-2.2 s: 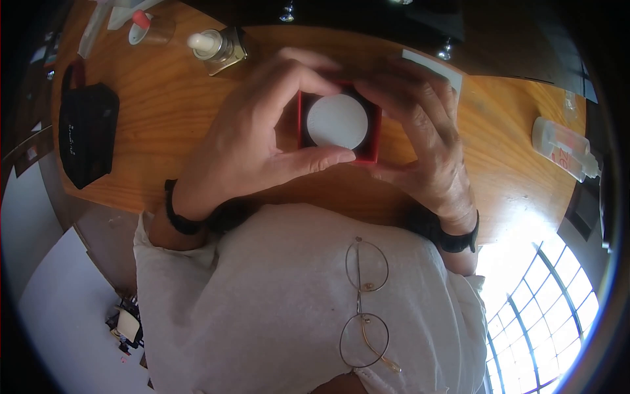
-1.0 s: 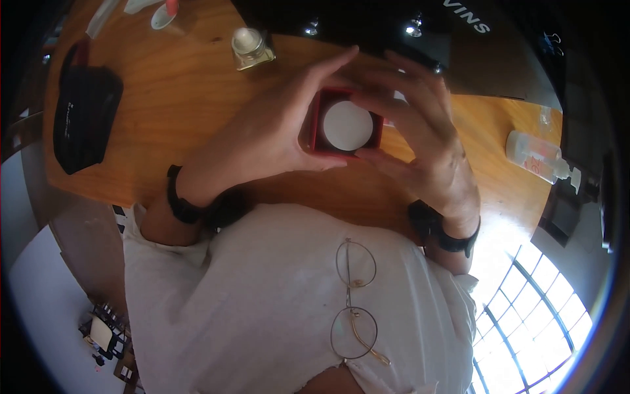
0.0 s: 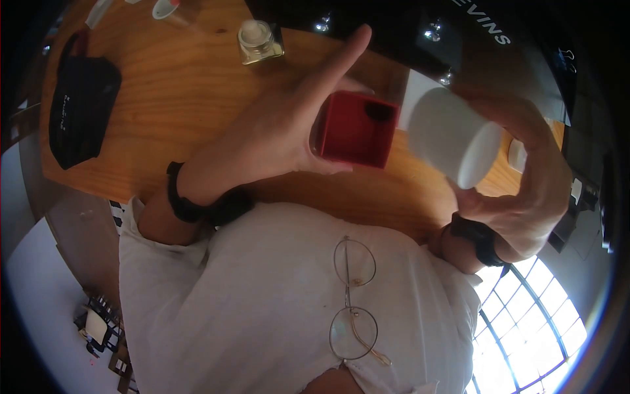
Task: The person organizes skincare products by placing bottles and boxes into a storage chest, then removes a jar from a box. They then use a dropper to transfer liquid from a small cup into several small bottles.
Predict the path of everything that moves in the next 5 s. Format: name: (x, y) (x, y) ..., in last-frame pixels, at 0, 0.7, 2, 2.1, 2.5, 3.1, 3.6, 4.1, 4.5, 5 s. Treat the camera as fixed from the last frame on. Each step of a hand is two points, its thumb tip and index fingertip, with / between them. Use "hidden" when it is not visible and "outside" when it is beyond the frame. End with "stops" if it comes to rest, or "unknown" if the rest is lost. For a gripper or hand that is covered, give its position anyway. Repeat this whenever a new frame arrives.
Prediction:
white round cream jar: (453, 138) (481, 131) (408, 148) (453, 161) (420, 187) (397, 176) stops
red and white box base: (357, 130) (359, 132) (351, 126) (359, 118) (356, 129) (352, 140) (355, 127) (385, 134) (386, 144) (354, 140)
left hand: (346, 165)/(362, 31) (345, 159)/(383, 47) (349, 155)/(388, 47) (349, 154)/(382, 36) (352, 154)/(382, 38) (348, 163)/(376, 47) (341, 153)/(369, 42) (351, 171)/(377, 76) (357, 194)/(382, 88) (338, 179)/(365, 98)
right hand: (460, 165)/(479, 101) (487, 153)/(501, 104) (425, 184)/(430, 113) (461, 195)/(480, 139) (429, 210)/(438, 183) (388, 187)/(409, 136) (353, 156)/(362, 81) (374, 176)/(428, 96) (378, 174)/(439, 94) (379, 177)/(397, 124)

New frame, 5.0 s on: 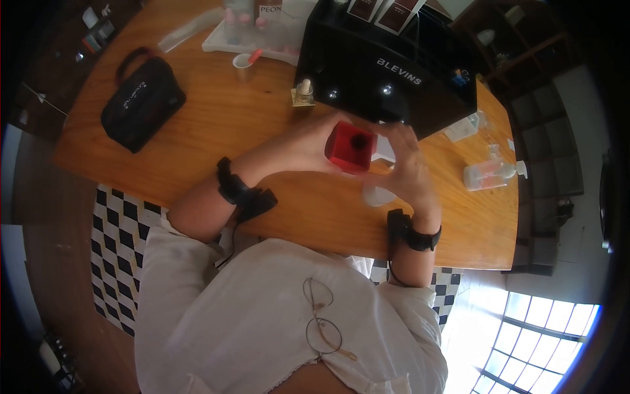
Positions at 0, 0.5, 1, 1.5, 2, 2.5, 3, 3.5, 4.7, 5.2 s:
white round cream jar: (377, 194) (384, 188) (358, 138) (348, 146) (350, 146) hidden hidden hidden hidden hidden
red and white box base: (350, 148) (351, 147) (348, 156) (347, 155) (349, 151) (343, 157) (346, 164) (375, 154) (383, 32) (381, 27)
white box lid: (384, 149) (384, 149) (387, 147) (390, 146) (392, 144) (360, 140) (350, 147) (382, 149) (384, 22) (384, 16)
left hand: (342, 175)/(355, 125) (340, 172)/(359, 112) (339, 172)/(357, 106) (338, 171)/(357, 106) (338, 169)/(357, 105) (337, 176)/(357, 98) (329, 174)/(356, 113) (326, 171)/(351, 103) (326, 160)/(345, 139) (326, 159)/(345, 139)
right hand: (367, 173)/(372, 128) (373, 196)/(385, 176) (349, 151)/(361, 120) (348, 152)/(345, 126) (389, 164)/(400, 132) (364, 166)/(374, 120) (348, 174)/(355, 122) (379, 176)/(400, 120) (389, 42)/(389, 6) (385, 21)/(388, 1)

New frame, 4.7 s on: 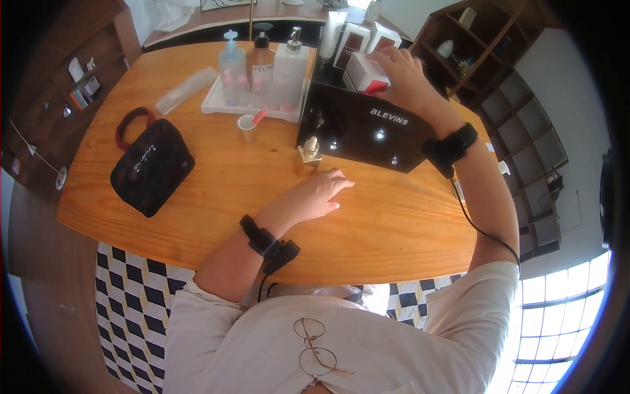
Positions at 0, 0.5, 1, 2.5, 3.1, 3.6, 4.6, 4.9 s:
gold dropper bottle: (309, 154) (309, 154) (309, 154) (325, 160) stops
left hand: (337, 205)/(350, 184) (337, 205)/(350, 184) (340, 188)/(351, 189) (327, 177)/(319, 157) stops
right hand: (375, 91)/(372, 58) (373, 76)/(375, 58) (328, 152)/(326, 130) (330, 145)/(329, 144) (329, 145)/(326, 142) (331, 150)/(329, 146) (336, 154)/(330, 144) (330, 163)/(324, 147)

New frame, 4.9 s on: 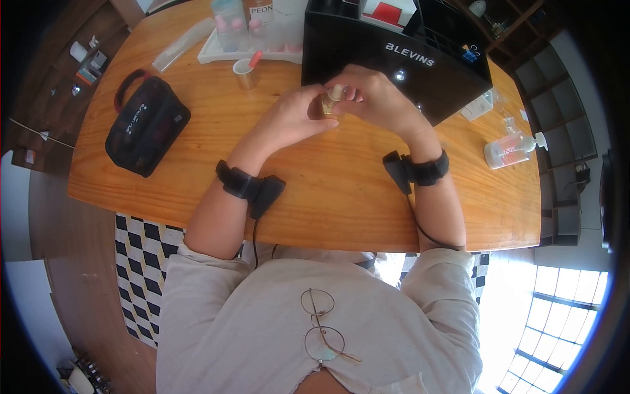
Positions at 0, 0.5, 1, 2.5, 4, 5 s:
gold dropper bottle: (332, 103) (334, 106) (381, 97) (349, 112) (335, 109) (340, 120)
left hand: (336, 124)/(327, 98) (331, 129)/(330, 94) (328, 124)/(333, 105) (354, 144)/(355, 106) (313, 76)/(339, 136) (343, 121)/(374, 159)
right hand: (338, 107)/(330, 88) (337, 98)/(345, 88) (404, 62)/(393, 54) (339, 76)/(366, 86) (331, 70)/(356, 89) (328, 79)/(354, 87)

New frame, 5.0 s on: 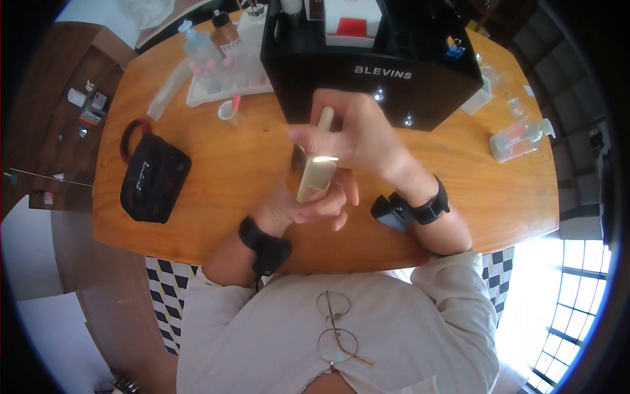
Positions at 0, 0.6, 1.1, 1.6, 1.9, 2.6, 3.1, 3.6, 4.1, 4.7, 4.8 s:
gold dropper bottle: (313, 170) (296, 2) (298, 23) (300, 12) stops
left hand: (315, 173)/(356, 197) (328, 140)/(363, 183) (321, 136)/(360, 175) (321, 135)/(358, 174) (325, 137)/(358, 173) (335, 143)/(322, 171) (259, 65)/(264, 49) (307, 39)/(300, 1) stops
right hand: (291, 137)/(323, 131) outside (274, 3)/outside outside outside/(437, 21) (465, 120)/(462, 118) (457, 122)/(453, 119) (453, 124)/(450, 122) (451, 125)/(449, 124) (454, 123)/(452, 122) (460, 123)/(457, 121)

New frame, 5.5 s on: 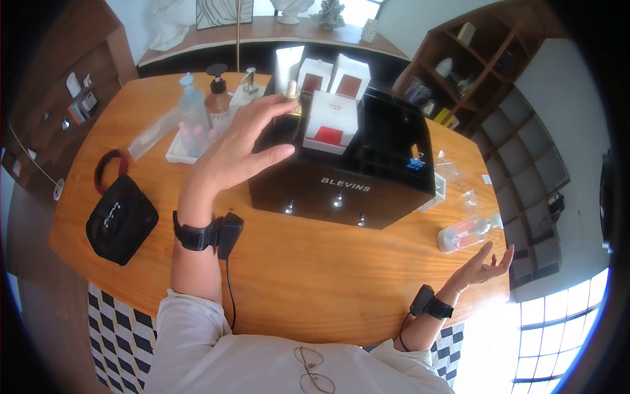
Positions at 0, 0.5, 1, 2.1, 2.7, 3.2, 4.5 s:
clear pump bottle with pink label: (465, 233) (465, 233) (465, 233) (463, 236) (464, 243) (464, 250) (448, 230)
left hand: (292, 151)/(293, 108) (290, 157)/(291, 109) (290, 157)/(291, 109) (288, 159)/(289, 106) (300, 160)/(302, 108) (304, 160)/(302, 108) (293, 161)/(292, 110)
right hand: (492, 242)/(511, 248) (475, 231)/(506, 237) (469, 230)/(501, 233) (458, 228)/(478, 227) (472, 248)/(467, 215) (483, 256)/(460, 212) (441, 226)/(475, 218)

